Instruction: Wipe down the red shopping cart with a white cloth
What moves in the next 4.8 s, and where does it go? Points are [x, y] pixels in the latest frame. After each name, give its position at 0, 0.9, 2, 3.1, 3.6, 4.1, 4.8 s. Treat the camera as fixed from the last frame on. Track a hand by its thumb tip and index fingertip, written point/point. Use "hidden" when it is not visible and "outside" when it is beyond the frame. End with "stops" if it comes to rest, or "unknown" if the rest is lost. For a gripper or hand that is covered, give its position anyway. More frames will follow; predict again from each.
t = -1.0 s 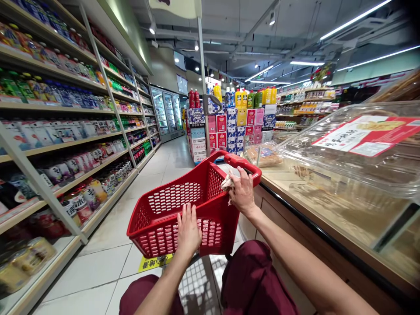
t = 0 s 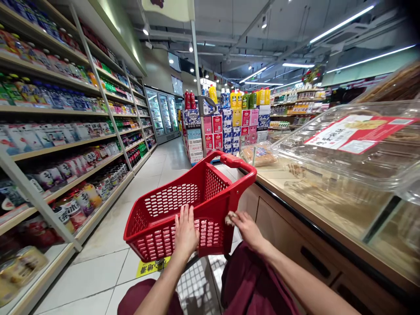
white cloth: [230, 219] [237, 186] [141, 231] [153, 245] [140, 237] [162, 258] [165, 250]
left hand: [192, 227]/[192, 206] [188, 233]/[190, 210] [134, 272]/[123, 253] [152, 260]/[156, 251] [132, 262]/[130, 256] [159, 255]/[160, 246] [165, 251]/[164, 241]
right hand: [240, 210]/[231, 204] [239, 208]/[233, 201] [151, 247]/[142, 242] [157, 257]/[153, 249] [138, 263]/[134, 267] [167, 241]/[163, 244] [166, 251]/[163, 242]

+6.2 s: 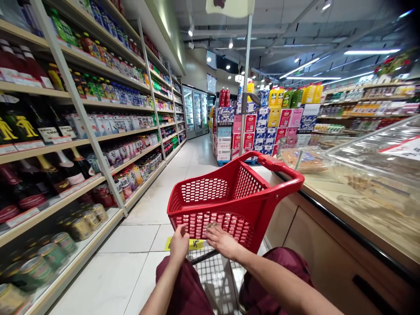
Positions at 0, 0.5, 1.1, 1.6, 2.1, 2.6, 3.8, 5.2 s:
white cloth: [213, 227] [223, 211] [258, 214] [284, 186] [255, 183] [273, 179] [284, 176] [246, 192]
left hand: [190, 232]/[188, 225] [202, 224]/[204, 213] [221, 219]/[223, 207] [221, 220]/[220, 201] [219, 222]/[216, 202] [218, 222]/[217, 202] [216, 224]/[215, 203] [211, 224]/[209, 205]
right hand: [206, 236]/[199, 234] [225, 223]/[217, 218] [264, 217]/[255, 210] [281, 192]/[272, 185] [256, 187]/[248, 183] [265, 183]/[261, 177] [270, 182]/[265, 180] [255, 189]/[251, 188]

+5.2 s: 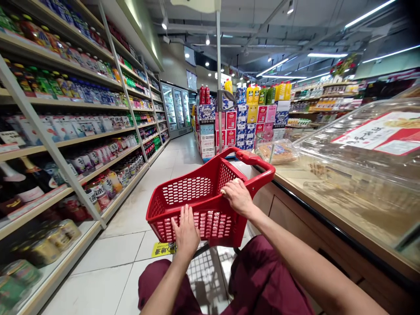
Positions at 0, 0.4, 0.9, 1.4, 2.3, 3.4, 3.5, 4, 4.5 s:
white cloth: [226, 190] [236, 184] [254, 176] [240, 180] [214, 202] [164, 210] [162, 210] [191, 204] [166, 208]
right hand: [233, 187]/[230, 186] [240, 185]/[235, 183] [246, 181]/[241, 177] [237, 185]/[233, 181] [223, 191]/[223, 177] [218, 201]/[216, 203] [217, 201]/[216, 203] [218, 203]/[214, 198] [220, 202]/[217, 196]

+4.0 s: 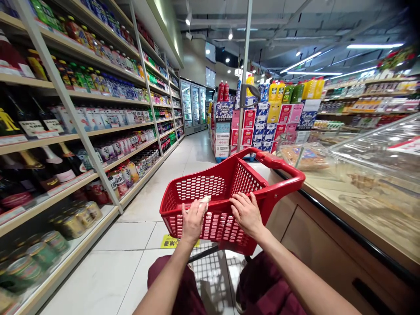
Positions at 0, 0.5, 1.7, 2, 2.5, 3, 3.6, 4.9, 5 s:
white cloth: [204, 202] [179, 203] [174, 205] [170, 206] [201, 203] [194, 202] [221, 208] [235, 193] [241, 187]
left hand: [189, 215]/[195, 204] [184, 214]/[187, 203] [181, 214]/[182, 203] [181, 214]/[183, 202] [191, 214]/[195, 203] [193, 212]/[195, 202] [208, 210]/[212, 200] [220, 192]/[232, 192] [218, 193]/[224, 191]
right hand: [234, 205]/[230, 200] [237, 204]/[232, 198] [237, 205]/[233, 197] [237, 205]/[233, 198] [240, 204]/[237, 196] [247, 201]/[244, 193] [253, 204]/[248, 193] [231, 200]/[230, 188] [253, 192]/[247, 181]

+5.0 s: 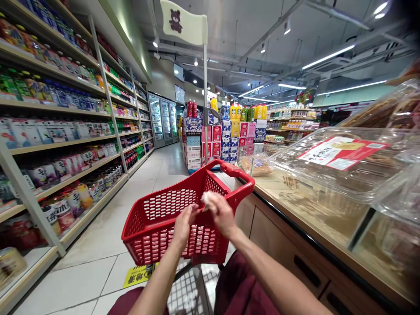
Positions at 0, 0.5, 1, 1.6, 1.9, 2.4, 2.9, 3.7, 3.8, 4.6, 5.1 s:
white cloth: [207, 199] [234, 188] [240, 198] [225, 217] [212, 228] [164, 228] [149, 258] [147, 242] [156, 229] [199, 236] [222, 212]
left hand: [188, 208]/[194, 205] [178, 230]/[173, 218] [178, 231]/[172, 217] [176, 235]/[173, 219] [165, 245]/[165, 226] [134, 265]/[129, 247] [129, 270]/[127, 254] [140, 250]/[151, 249] [129, 254]/[137, 250] [175, 249]/[175, 245] [192, 236]/[194, 229]
right hand: [218, 202]/[213, 193] [229, 195]/[224, 191] [238, 207]/[235, 203] [224, 223]/[220, 221] [211, 232]/[207, 230] [162, 249]/[160, 248] [143, 264]/[142, 266] [153, 251]/[144, 248] [157, 248]/[150, 245] [198, 242]/[193, 238] [230, 217]/[221, 212]

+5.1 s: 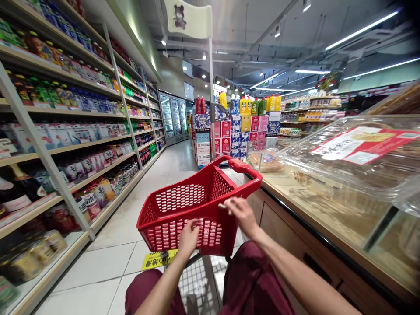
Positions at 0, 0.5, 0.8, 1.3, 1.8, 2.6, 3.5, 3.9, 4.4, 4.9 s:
white cloth: [226, 206] [243, 181] [250, 174] [229, 187] [234, 185] [252, 176] [222, 195] [219, 195] [238, 181] [209, 196]
left hand: [198, 227]/[200, 221] [192, 226]/[192, 208] [192, 223]/[192, 206] [194, 224]/[195, 206] [195, 226]/[196, 206] [197, 229]/[198, 207] [196, 228]/[195, 209] [189, 230]/[190, 209] [182, 230]/[182, 212] [184, 232]/[184, 212]
right hand: [234, 211]/[226, 206] [244, 185]/[238, 180] [242, 179]/[238, 176] [237, 184]/[233, 181] [237, 186]/[232, 182] [247, 182]/[241, 177] [233, 192]/[227, 189] [231, 194]/[224, 192] [234, 187]/[229, 183] [217, 199]/[209, 194]

